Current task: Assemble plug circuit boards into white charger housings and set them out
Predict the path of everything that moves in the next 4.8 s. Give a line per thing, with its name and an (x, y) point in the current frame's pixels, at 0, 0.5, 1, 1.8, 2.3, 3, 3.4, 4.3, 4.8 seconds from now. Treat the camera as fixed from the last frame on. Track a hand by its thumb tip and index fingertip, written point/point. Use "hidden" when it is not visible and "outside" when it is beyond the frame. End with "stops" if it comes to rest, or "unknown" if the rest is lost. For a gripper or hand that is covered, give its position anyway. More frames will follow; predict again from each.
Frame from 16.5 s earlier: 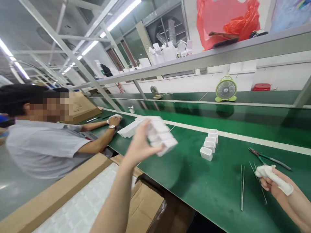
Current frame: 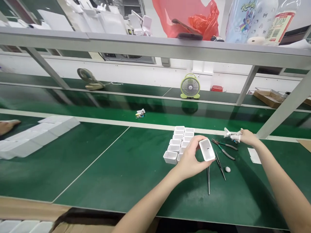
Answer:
white charger housing: (207, 150) (212, 165) (213, 181) (214, 183) (214, 182) (215, 188) (225, 182) (226, 192) (238, 190)
circuit board with white plug: (234, 136) (237, 166) (228, 171) (223, 171) (223, 169) (221, 194) (225, 181) (228, 187) (243, 186)
left hand: (212, 159)/(209, 143) (208, 159)/(217, 164) (208, 161)/(216, 189) (207, 163)/(217, 194) (207, 163)/(216, 195) (211, 163)/(220, 191) (225, 192)/(228, 173) (231, 200)/(232, 182) (224, 183)/(226, 175)
right hand: (230, 137)/(235, 137) (245, 179)/(233, 152) (235, 191)/(222, 160) (228, 186)/(218, 160) (228, 185)/(219, 158) (226, 192)/(213, 161) (234, 195)/(230, 178) (230, 200)/(229, 191) (247, 212)/(243, 200)

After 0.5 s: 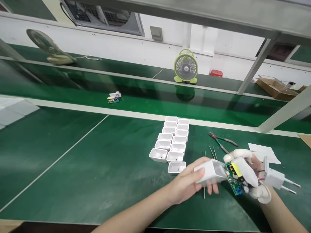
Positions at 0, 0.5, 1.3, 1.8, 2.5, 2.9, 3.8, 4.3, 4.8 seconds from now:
white charger housing: (210, 173) (210, 187) (211, 190) (211, 190) (211, 195) (226, 192) (224, 198) (237, 194) (234, 192)
circuit board with white plug: (243, 176) (232, 184) (227, 186) (227, 185) (220, 208) (227, 195) (227, 195) (243, 192) (242, 192)
left hand: (206, 169)/(217, 171) (204, 162)/(214, 200) (203, 164)/(215, 207) (204, 164)/(214, 208) (207, 164)/(218, 199) (229, 219)/(230, 183) (231, 211)/(232, 189) (225, 196)/(227, 184) (221, 189)/(224, 187)
right hand: (254, 195)/(237, 154) (240, 210)/(223, 166) (231, 203)/(220, 167) (232, 203)/(221, 167) (227, 211)/(214, 172) (234, 204)/(231, 185) (228, 206)/(227, 196) (246, 221)/(242, 206) (247, 214)/(241, 197)

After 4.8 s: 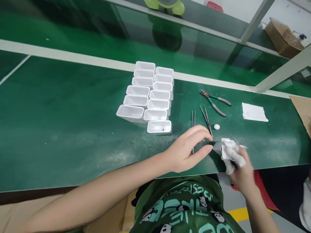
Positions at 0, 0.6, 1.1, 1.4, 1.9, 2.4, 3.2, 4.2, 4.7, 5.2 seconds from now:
white charger housing: (221, 148) (222, 155) (221, 154) (225, 92) (213, 70) (202, 66) (208, 109) (197, 129) (196, 127) (198, 127)
circuit board with white plug: (229, 148) (229, 141) (235, 100) (237, 82) (216, 60) (194, 62) (193, 108) (179, 128) (176, 127) (180, 130)
left hand: (210, 147)/(214, 145) (219, 178)/(223, 141) (219, 176)/(222, 139) (209, 154)/(218, 137) (201, 149)/(215, 139) unknown
right hand: (230, 163)/(227, 152) (228, 153)/(222, 145) (225, 152)/(215, 147) (226, 96)/(234, 85) (218, 79)/(226, 68) (202, 71)/(200, 65) (207, 121)/(203, 87) (208, 138)/(198, 113) (200, 143)/(203, 138) (207, 144)/(194, 129)

